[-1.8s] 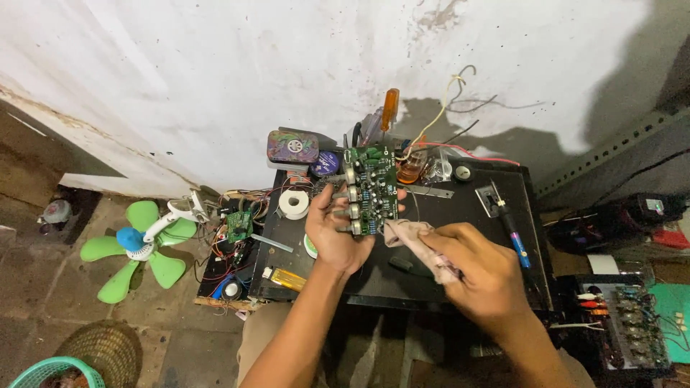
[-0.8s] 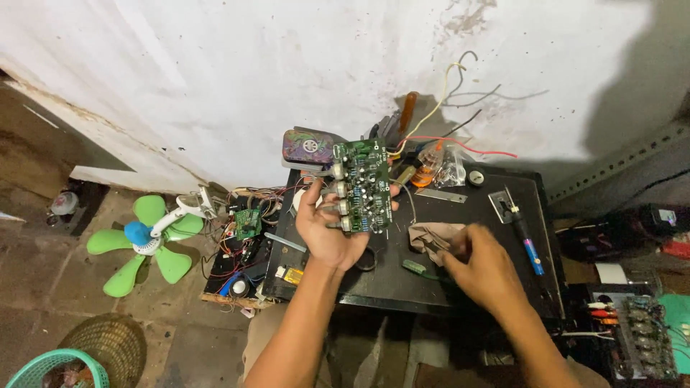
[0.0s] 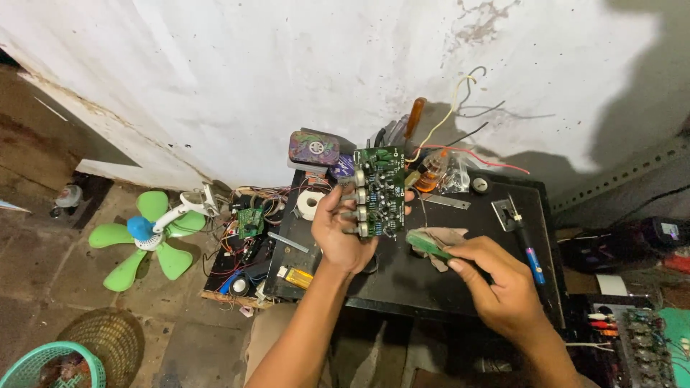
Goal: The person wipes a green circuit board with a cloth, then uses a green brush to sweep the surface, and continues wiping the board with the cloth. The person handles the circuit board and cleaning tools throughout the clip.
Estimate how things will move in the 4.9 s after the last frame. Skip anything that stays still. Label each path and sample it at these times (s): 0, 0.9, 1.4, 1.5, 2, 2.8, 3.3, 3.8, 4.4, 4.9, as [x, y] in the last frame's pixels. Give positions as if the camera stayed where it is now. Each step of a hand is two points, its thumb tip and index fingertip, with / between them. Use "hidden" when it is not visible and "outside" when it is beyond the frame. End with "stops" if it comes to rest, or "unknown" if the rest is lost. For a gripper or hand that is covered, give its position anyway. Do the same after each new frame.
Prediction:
green circuit board with wires: [379, 191] [394, 196] [389, 195] [392, 196] [396, 199] [399, 200] [397, 198] [397, 198] [391, 195] [400, 202]
left hand: [340, 189]/[367, 175] [362, 188]/[394, 179] [356, 186]/[382, 178] [359, 188]/[392, 181] [364, 190]/[394, 182] [364, 186]/[401, 182] [363, 186]/[395, 184] [364, 187]/[393, 180] [354, 185]/[399, 179] [364, 192]/[408, 188]
right hand: [455, 264]/[445, 255] [450, 253]/[440, 245] [460, 255]/[453, 250] [456, 256]/[447, 248] [452, 258]/[442, 254] [466, 264]/[456, 260] [456, 256]/[454, 248] [462, 251]/[457, 242] [465, 258]/[459, 251] [452, 270]/[443, 270]

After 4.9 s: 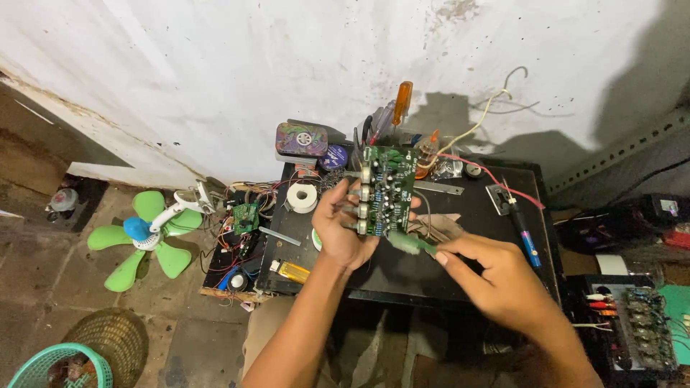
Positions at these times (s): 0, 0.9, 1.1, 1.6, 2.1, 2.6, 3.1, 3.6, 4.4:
green toothbrush: [428, 250] [456, 243] [454, 243] [453, 242] [436, 231] [442, 233] [445, 231] [451, 227] [454, 227]
left hand: [348, 183]/[393, 177] [339, 180]/[387, 167] [338, 182]/[381, 167] [338, 184]/[389, 173] [342, 194]/[360, 192] [354, 203]/[358, 191] [355, 217]/[355, 194] [346, 190]/[360, 191] [347, 191]/[359, 195]
right hand: [441, 258]/[433, 259] [463, 250]/[457, 252] [463, 251]/[458, 252] [459, 250]/[453, 246] [449, 237]/[443, 227] [457, 239]/[453, 231] [460, 237]/[455, 229] [465, 232]/[460, 226] [466, 238]/[456, 223]

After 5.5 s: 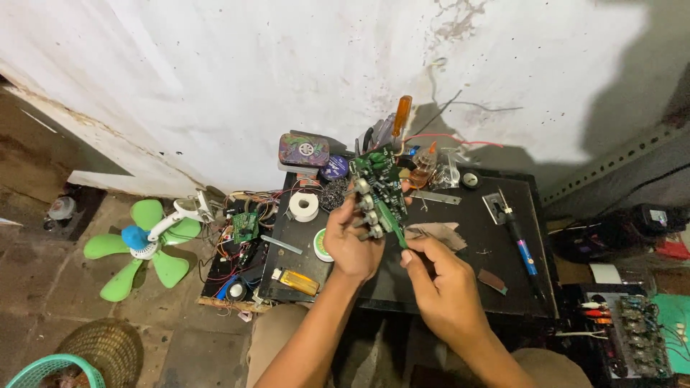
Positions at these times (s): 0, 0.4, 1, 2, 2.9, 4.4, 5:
green toothbrush: [400, 237] [403, 234] [421, 239] [403, 234] [402, 226] [404, 231] [416, 229]
left hand: [349, 203]/[366, 192] [356, 204]/[384, 179] [344, 193]/[381, 168] [356, 200]/[389, 178] [371, 217]/[382, 168] [370, 214]/[377, 162] [344, 194]/[383, 172]
right hand: [408, 256]/[401, 249] [413, 256]/[405, 244] [433, 265]/[422, 258] [414, 256]/[403, 233] [411, 251]/[403, 237] [413, 252]/[399, 242] [428, 251]/[422, 234]

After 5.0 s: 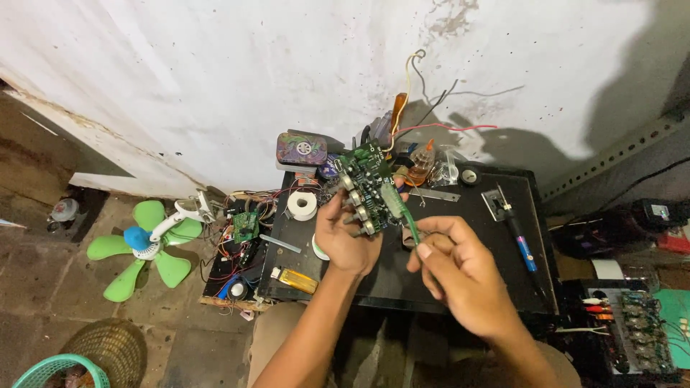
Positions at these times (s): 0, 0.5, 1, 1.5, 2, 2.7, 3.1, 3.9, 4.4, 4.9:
green circuit board with wires: [368, 188] [373, 196] [376, 196] [375, 197] [374, 189] [405, 227] [403, 259] [405, 270] [402, 274] [397, 274]
green toothbrush: [411, 226] [394, 229] [401, 222] [397, 226] [427, 225] [504, 237] [561, 234] [485, 234] [467, 234] [467, 242]
left hand: [339, 194]/[377, 170] [362, 212]/[364, 166] [367, 213]/[374, 166] [365, 212]/[374, 169] [342, 194]/[357, 188] [368, 195]/[422, 202] [362, 208]/[421, 232] [369, 208]/[403, 250] [365, 204]/[412, 251] [361, 200]/[416, 234]
right hand: [423, 249]/[416, 231] [402, 252]/[401, 239] [410, 246]/[409, 225] [405, 250]/[403, 234] [440, 246]/[431, 236] [511, 251]/[501, 237] [563, 255]/[557, 234] [496, 238]/[478, 231] [476, 236]/[455, 235] [443, 252]/[435, 246]

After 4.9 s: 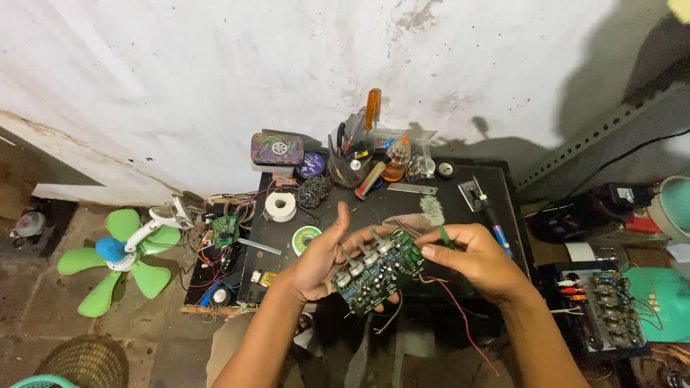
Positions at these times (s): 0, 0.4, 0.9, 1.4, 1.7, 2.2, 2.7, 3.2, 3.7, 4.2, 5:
green circuit board with wires: [377, 272] [388, 237] [383, 236] [384, 231] [393, 214] [388, 203] [380, 199] [342, 194] [316, 199] [325, 205] [361, 233]
beige cloth: [409, 224] [409, 224] [409, 224] [409, 224] [409, 224] [409, 224] [409, 224] [409, 224] [409, 224] [420, 212] [419, 228]
green toothbrush: [444, 236] [478, 221] [491, 232] [476, 223] [488, 217] [494, 224] [491, 232] [464, 227] [397, 258] [439, 262] [439, 262]
left hand: [337, 199]/[395, 230] [303, 192]/[391, 220] [316, 210]/[374, 209] [326, 217]/[379, 196] [337, 233]/[378, 202] [355, 257]/[343, 241] [354, 223]/[339, 237] [304, 210]/[348, 213] [272, 199]/[298, 188] [284, 190]/[315, 182] [324, 198]/[367, 202]
right hand: [422, 247]/[414, 241] [437, 230]/[431, 222] [436, 236]/[436, 223] [434, 232]/[429, 225] [443, 227]/[435, 216] [429, 231]/[429, 226] [415, 236]/[420, 229] [415, 224]/[398, 227] [392, 274]/[394, 264] [387, 241]/[392, 239] [448, 211]/[453, 210]

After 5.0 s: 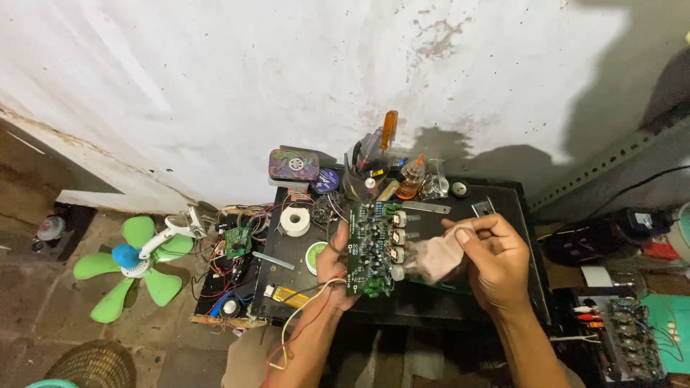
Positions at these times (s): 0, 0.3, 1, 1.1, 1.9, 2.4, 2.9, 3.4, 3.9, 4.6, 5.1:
green circuit board with wires: [373, 249] [377, 253] [373, 262] [365, 256] [358, 247] [375, 258] [376, 258] [372, 250] [383, 251] [374, 252] [377, 258]
beige cloth: [440, 254] [447, 247] [452, 277] [438, 268] [420, 261] [423, 277] [420, 285] [422, 255] [431, 256] stops
left hand: [337, 213]/[380, 218] [348, 211]/[390, 218] [350, 262]/[358, 235] [346, 258]/[354, 231] [340, 242]/[346, 218] [347, 239]/[353, 218] [350, 233]/[357, 217] [356, 232]/[363, 219] [359, 222]/[368, 216] [337, 221]/[361, 220] [367, 226]/[381, 221]
right hand: [461, 231]/[466, 230] [450, 247]/[452, 241] [435, 249]/[429, 243] [426, 268]/[419, 253] [432, 241]/[420, 238] [420, 252]/[415, 255] [406, 260]/[395, 243] [424, 243]/[425, 248] [426, 245]/[414, 227] [440, 248]/[437, 248] [434, 251]/[430, 255]

